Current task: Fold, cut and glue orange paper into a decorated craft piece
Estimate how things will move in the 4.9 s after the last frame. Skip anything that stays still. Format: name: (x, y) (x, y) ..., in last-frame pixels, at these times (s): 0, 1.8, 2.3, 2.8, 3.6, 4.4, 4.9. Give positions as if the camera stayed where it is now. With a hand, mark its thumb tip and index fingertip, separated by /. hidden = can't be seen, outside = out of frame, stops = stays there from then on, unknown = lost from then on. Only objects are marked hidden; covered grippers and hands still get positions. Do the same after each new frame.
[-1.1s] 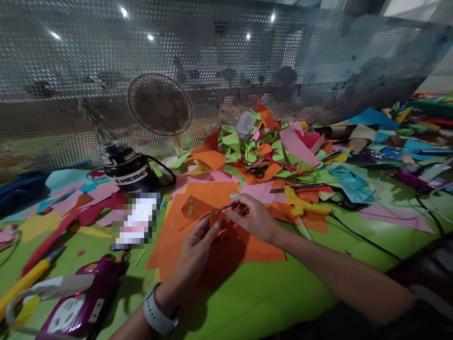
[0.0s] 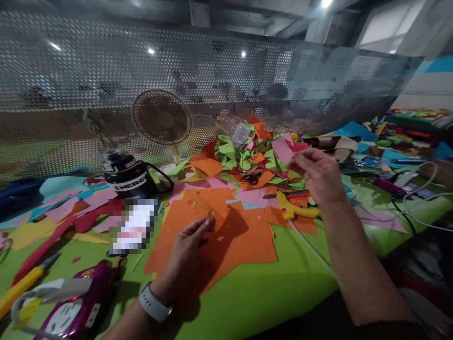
orange paper strip with green dots: (211, 208) (192, 208) stops
yellow hot glue gun: (292, 209) (241, 208) (244, 213) stops
right hand: (293, 158)/(294, 158) (234, 221)/(237, 226) (244, 232)/(236, 230) (240, 225)/(237, 219) (234, 225)/(232, 226) stops

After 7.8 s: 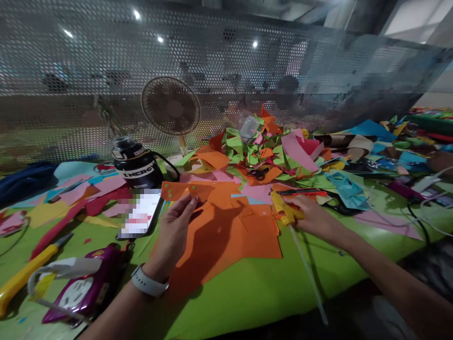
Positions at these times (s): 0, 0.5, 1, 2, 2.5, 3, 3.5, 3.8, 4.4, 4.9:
orange paper strip with green dots: (187, 192) (149, 177) (151, 177) (142, 174) (170, 184) (211, 207) (219, 215) stops
yellow hot glue gun: (285, 210) (290, 205) (284, 204) (296, 208) stops
left hand: (199, 200)/(195, 196) (169, 184)/(161, 180) (170, 184)/(164, 180) (165, 183)/(159, 179) (188, 193)/(184, 190) (215, 208)/(214, 216) (184, 210)/(183, 217) (186, 220)/(179, 207) (176, 207)/(190, 205) (213, 207)/(237, 232)
right hand: (290, 220)/(280, 203) (295, 214)/(289, 201) (288, 208)/(279, 196) unknown

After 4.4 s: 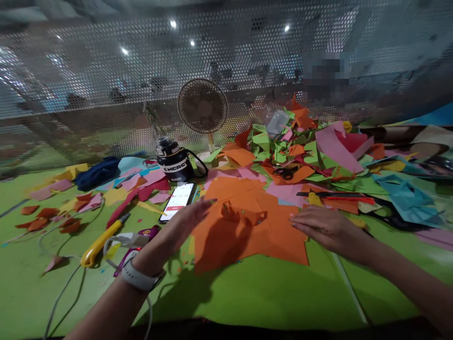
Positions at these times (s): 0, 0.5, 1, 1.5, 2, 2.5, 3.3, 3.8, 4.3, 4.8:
yellow hot glue gun: (316, 200) (316, 200) (316, 200) (316, 200) (316, 200) (316, 200) (321, 212) (329, 213) (327, 223) (327, 223)
tiny green paper piece: hidden hidden (259, 223) (260, 222) (266, 217) (263, 223) (247, 216) (242, 210) (230, 203) (189, 182)
left hand: (205, 201)/(216, 200) (238, 204)/(261, 231) (264, 235)/(265, 230) (266, 230)/(264, 230) (269, 233)/(263, 243) (268, 234)/(268, 234) (252, 219)/(250, 222) (245, 213)/(244, 214) (232, 205)/(231, 205) (192, 184)/(193, 185)
right hand: (299, 225)/(288, 225) (256, 231)/(258, 224) (256, 223)/(265, 221) (261, 223)/(270, 221) (267, 215)/(274, 217) (264, 222)/(269, 224) (345, 226)/(325, 213) (356, 223)/(342, 212) (359, 222)/(341, 216) (323, 210)/(314, 211)

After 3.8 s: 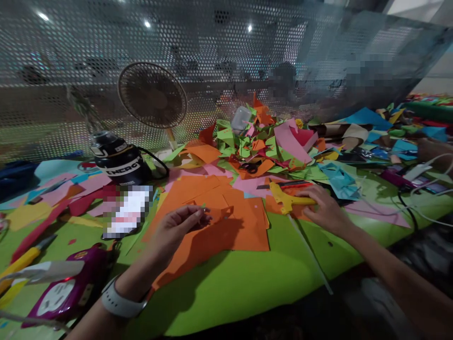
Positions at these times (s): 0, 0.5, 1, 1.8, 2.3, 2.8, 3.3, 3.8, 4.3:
yellow hot glue gun: (287, 199) (286, 209) stops
black-handled scissors: (249, 166) (249, 166) (249, 166) (249, 166) (248, 166) (242, 163) (254, 144) (224, 223) (220, 234)
tiny green paper piece: (204, 209) (190, 203) (133, 185) (218, 214) (213, 212) (211, 214) (212, 209) (211, 222) (208, 233)
red and black utility knife: (287, 185) (287, 185) (287, 185) (281, 183) (275, 185) (275, 185) hidden hidden hidden
left hand: (207, 212)/(207, 213) (191, 205)/(193, 205) (136, 187)/(140, 188) (222, 220)/(220, 226) (217, 217)/(216, 223) (214, 217)/(215, 224) (212, 215)/(217, 215) (213, 232)/(213, 230) (209, 241)/(212, 242)
right hand: (307, 205)/(296, 197) (308, 204)/(296, 201) (280, 198)/(273, 200) (293, 186)/(281, 182) (262, 166)/(257, 167) (253, 168)/(247, 165) (260, 153)/(259, 147) (241, 246)/(240, 235) (233, 245)/(225, 249)

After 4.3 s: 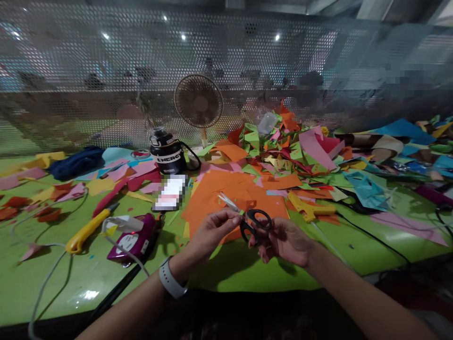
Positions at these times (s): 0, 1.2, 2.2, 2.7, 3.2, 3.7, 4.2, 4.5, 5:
black-handled scissors: (248, 218) (254, 234) (253, 237) stops
tiny green paper piece: (241, 213) (227, 209) (224, 207) stops
left hand: (242, 219)/(242, 222) (227, 209)/(229, 213) (225, 209)/(228, 214) (225, 210)/(228, 215) (225, 210)/(228, 215) (225, 210)/(227, 215) (215, 202)/(224, 209) (215, 200)/(225, 210) (221, 208)/(227, 209)
right hand: (261, 227)/(253, 229) (245, 244)/(256, 247) (244, 254)/(259, 248) (243, 253)/(259, 248) (243, 253)/(258, 249) (242, 253)/(258, 249) (243, 249)/(260, 247) stops

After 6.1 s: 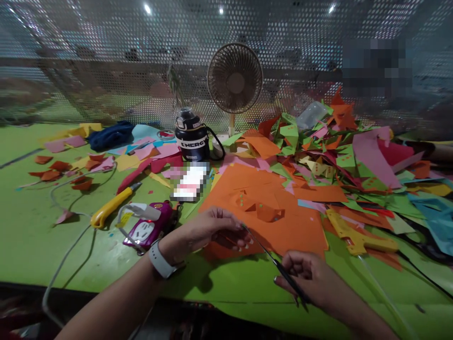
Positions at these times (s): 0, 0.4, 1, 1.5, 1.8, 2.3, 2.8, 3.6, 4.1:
black-handled scissors: (279, 265) (281, 267) (281, 269) (279, 266) (279, 266) (278, 267) (279, 268) (300, 209) (292, 200)
left hand: (244, 228)/(247, 233) (244, 231)/(246, 237) (245, 232)/(246, 237) (245, 231)/(245, 236) (248, 241)/(251, 235) (256, 234)/(252, 240) (253, 226)/(252, 234) (241, 207)/(252, 225) (243, 207)/(257, 227)
right hand: (269, 287)/(286, 280) (272, 290)/(289, 282) (272, 294)/(289, 284) (272, 288)/(288, 280) (271, 287)/(287, 281) (268, 286)/(285, 281) (267, 283)/(283, 280) (295, 214)/(309, 224) (293, 207)/(298, 205)

